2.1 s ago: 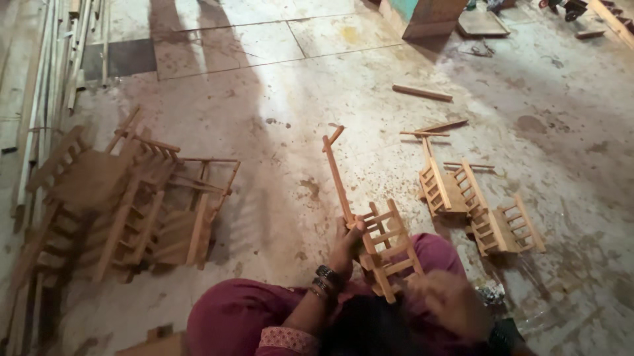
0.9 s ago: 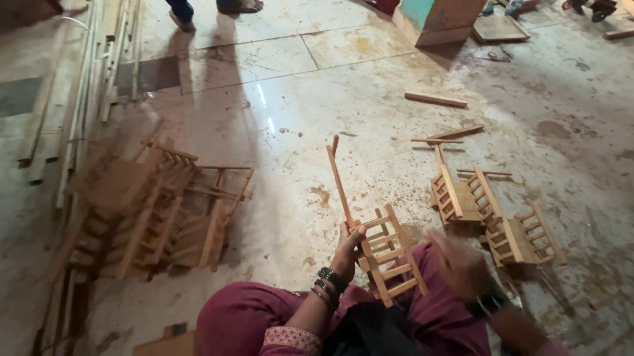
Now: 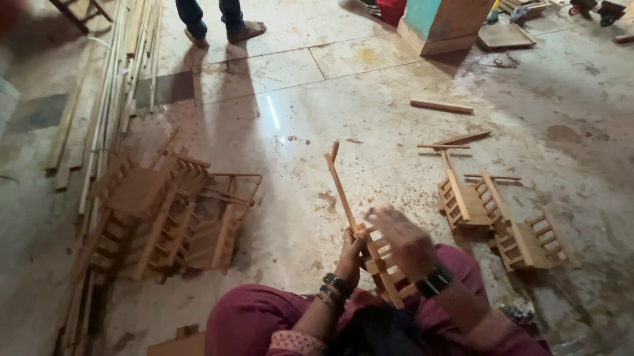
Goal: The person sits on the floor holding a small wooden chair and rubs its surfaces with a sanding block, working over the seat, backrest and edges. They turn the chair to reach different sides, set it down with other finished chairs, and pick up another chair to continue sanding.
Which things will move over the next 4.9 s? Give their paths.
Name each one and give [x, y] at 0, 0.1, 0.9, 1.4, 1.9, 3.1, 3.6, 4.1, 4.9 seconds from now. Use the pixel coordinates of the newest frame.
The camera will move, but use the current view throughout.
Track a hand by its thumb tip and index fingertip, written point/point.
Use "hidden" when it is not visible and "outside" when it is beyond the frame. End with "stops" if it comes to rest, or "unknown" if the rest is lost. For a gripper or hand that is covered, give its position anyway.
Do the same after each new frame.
small wooden chair-like cart with slatted sides and long handle: [382, 263] [379, 263] [372, 264] [389, 260] [394, 260] [380, 262] [394, 258] [395, 261] [407, 279]
small dark sandpaper piece: [371, 215] hidden hidden hidden hidden hidden hidden hidden [448, 246]
left hand: [362, 233]/[364, 229] [360, 234]/[362, 230] [352, 236]/[355, 233] [362, 234]/[364, 229] [365, 233]/[367, 234] [360, 240]/[364, 229] [366, 234]/[369, 229] [367, 237]/[369, 229] [391, 264]/[391, 229]
right hand: [393, 235]/[377, 219] [378, 255]/[368, 235] [372, 259]/[364, 236] [427, 274]/[417, 257] [422, 324]/[405, 301] [373, 255]/[368, 228] [436, 283]/[419, 264] [425, 320]/[409, 302] [472, 256]/[457, 246]

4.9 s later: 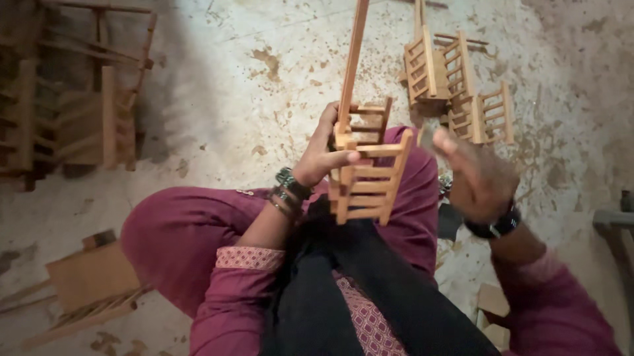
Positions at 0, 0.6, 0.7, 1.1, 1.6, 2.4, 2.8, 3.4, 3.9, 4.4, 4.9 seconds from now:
small wooden chair-like cart with slatted sides and long handle: [367, 168] [371, 199] [368, 195] [360, 194] [360, 197] [357, 198] [356, 200] [344, 192] [339, 195] [335, 198] [344, 197]
small dark sandpaper piece: [427, 138] [405, 68] [398, 100] hidden hidden [353, 122] [383, 65] [376, 113] [374, 111] [372, 110] [370, 108]
left hand: [353, 153]/[351, 108] [361, 178]/[380, 135] [360, 175]/[378, 132] [355, 172]/[370, 133] [353, 172]/[369, 142] [350, 176]/[365, 148] [347, 177]/[361, 148] [333, 166]/[359, 146] [323, 164]/[351, 158] [330, 167]/[344, 178] [333, 170]/[352, 175]
right hand: [452, 151]/[438, 139] [407, 96]/[409, 88] [413, 97]/[417, 95] [381, 106]/[383, 95] [384, 130]/[377, 128] [376, 122]/[364, 111] [387, 99]/[372, 88] [375, 134]/[368, 118] [389, 135]/[383, 129] [367, 148]/[361, 142] [378, 140]/[372, 132]

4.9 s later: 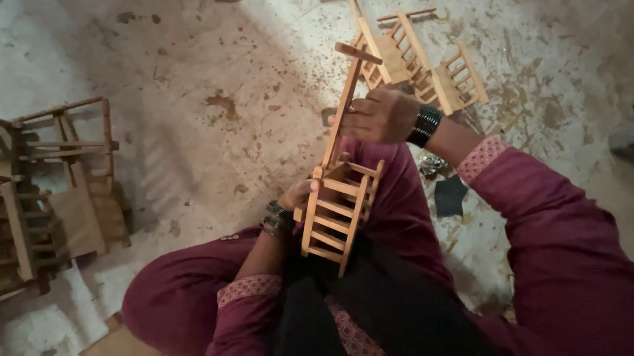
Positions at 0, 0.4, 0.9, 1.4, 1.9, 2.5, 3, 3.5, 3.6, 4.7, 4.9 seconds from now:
small wooden chair-like cart with slatted sides and long handle: [337, 206] [335, 211] [337, 212] [335, 207] [336, 168] [347, 175] [352, 184] stops
small dark sandpaper piece: [330, 117] [339, 99] [349, 78] [364, 74] [374, 93] [384, 110] [330, 63] [334, 92] [341, 146] [365, 50] [369, 31]
left hand: [318, 184]/[339, 181] [319, 184]/[341, 187] [318, 185]/[339, 185] [318, 182]/[336, 156] [309, 142]/[292, 125] [318, 162]/[301, 126] [323, 173]/[312, 133] [318, 173]/[309, 134] [318, 169]/[306, 132] [321, 173]/[310, 135] [321, 174]/[312, 137]
right hand: [347, 145]/[340, 139] [355, 153]/[348, 146] [366, 114]/[359, 110] [379, 79]/[383, 77] [385, 118]/[389, 108] [394, 114]/[396, 107] [351, 74]/[330, 67] [358, 103]/[340, 88] [366, 142]/[351, 135] [385, 39]/[373, 10] [384, 57]/[369, 29]

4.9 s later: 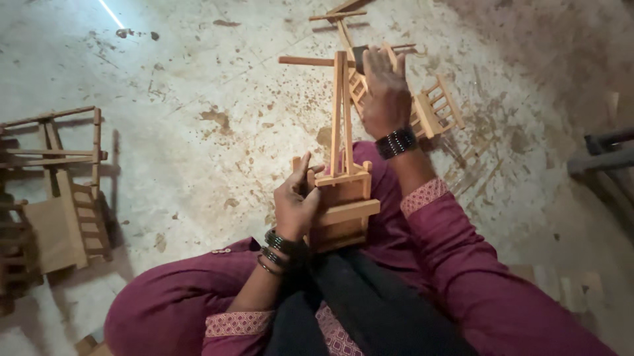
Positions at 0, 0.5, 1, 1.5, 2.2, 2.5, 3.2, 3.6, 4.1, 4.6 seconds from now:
small wooden chair-like cart with slatted sides and long handle: [341, 202] [335, 200] [332, 202] [337, 187] [339, 190] [331, 199] [314, 169] [323, 156] [330, 171] [333, 175]
small dark sandpaper piece: [360, 58] [322, 125] [303, 169] [308, 202] [355, 216] [387, 170] [346, 117] [347, 129] [357, 138] [309, 151]
left hand: [312, 189]/[304, 153] [312, 182]/[294, 147] [280, 164]/[293, 144] [304, 164]/[294, 141] [306, 154]/[297, 151] [302, 159]/[309, 159] [288, 142]/[244, 121] [319, 161]/[265, 122] [289, 158]/[287, 120] [293, 150]/[306, 138]
right hand: [373, 82]/[360, 57] [338, 141]/[326, 124] [326, 191]/[315, 169] [337, 219]/[322, 207] [376, 226]/[362, 219] [400, 178]/[396, 171] [356, 123]/[343, 124] [356, 134]/[347, 135] [367, 150]/[353, 150] [326, 161]/[329, 157]

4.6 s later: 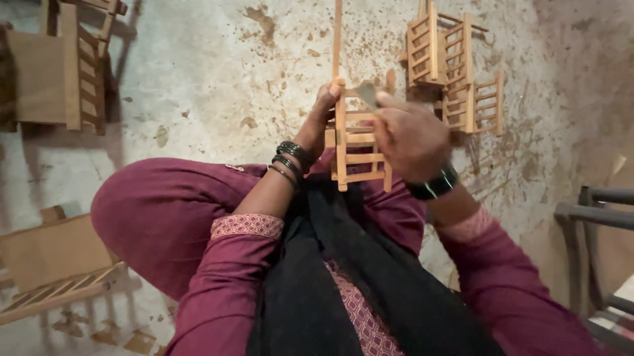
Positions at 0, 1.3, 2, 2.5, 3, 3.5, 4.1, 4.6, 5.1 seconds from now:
small wooden chair-like cart with slatted sides and long handle: [361, 133] [358, 134] [366, 124] [364, 121] [362, 136] [356, 137] [361, 137] [358, 138] [355, 134]
small dark sandpaper piece: [366, 95] hidden hidden hidden hidden [356, 71] [359, 71] [361, 71] hidden
left hand: [334, 91]/[346, 84] [326, 84]/[348, 81] [330, 78]/[352, 83] [334, 85]/[346, 88] stops
right hand: [378, 113]/[385, 111] [355, 117]/[344, 98] [366, 182]/[355, 167] [365, 167]/[355, 147] [379, 125]/[368, 105] [367, 111]/[359, 86] [390, 115]/[384, 94] [375, 109]/[368, 86] [372, 119]/[362, 93]

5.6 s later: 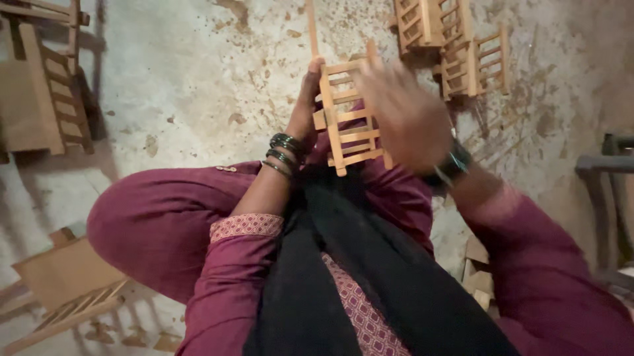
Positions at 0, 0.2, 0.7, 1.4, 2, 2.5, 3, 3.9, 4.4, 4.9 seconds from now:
small wooden chair-like cart with slatted sides and long handle: [349, 111] [346, 110] [351, 98] [354, 110] [334, 114] [346, 119] [349, 116] [351, 112] [339, 122] [332, 118]
small dark sandpaper piece: hidden hidden hidden [368, 194] [353, 124] hidden hidden [377, 140] hidden hidden
left hand: [312, 70]/[331, 68] [309, 72]/[323, 64] [310, 64]/[330, 58] [314, 68]/[329, 65] [293, 87]/[317, 61] [323, 80]/[307, 60] [323, 75]/[319, 58] [323, 69]/[304, 53] [330, 85]/[282, 52] [311, 91]/[277, 53]
right hand: [370, 113]/[356, 93] [354, 114]/[343, 91] [331, 155]/[310, 130] [389, 189]/[379, 171] [377, 130]/[353, 106] [359, 110]/[342, 89] [369, 113]/[357, 94] [385, 149]/[373, 132] [349, 172]/[336, 160] [314, 155]/[318, 113]

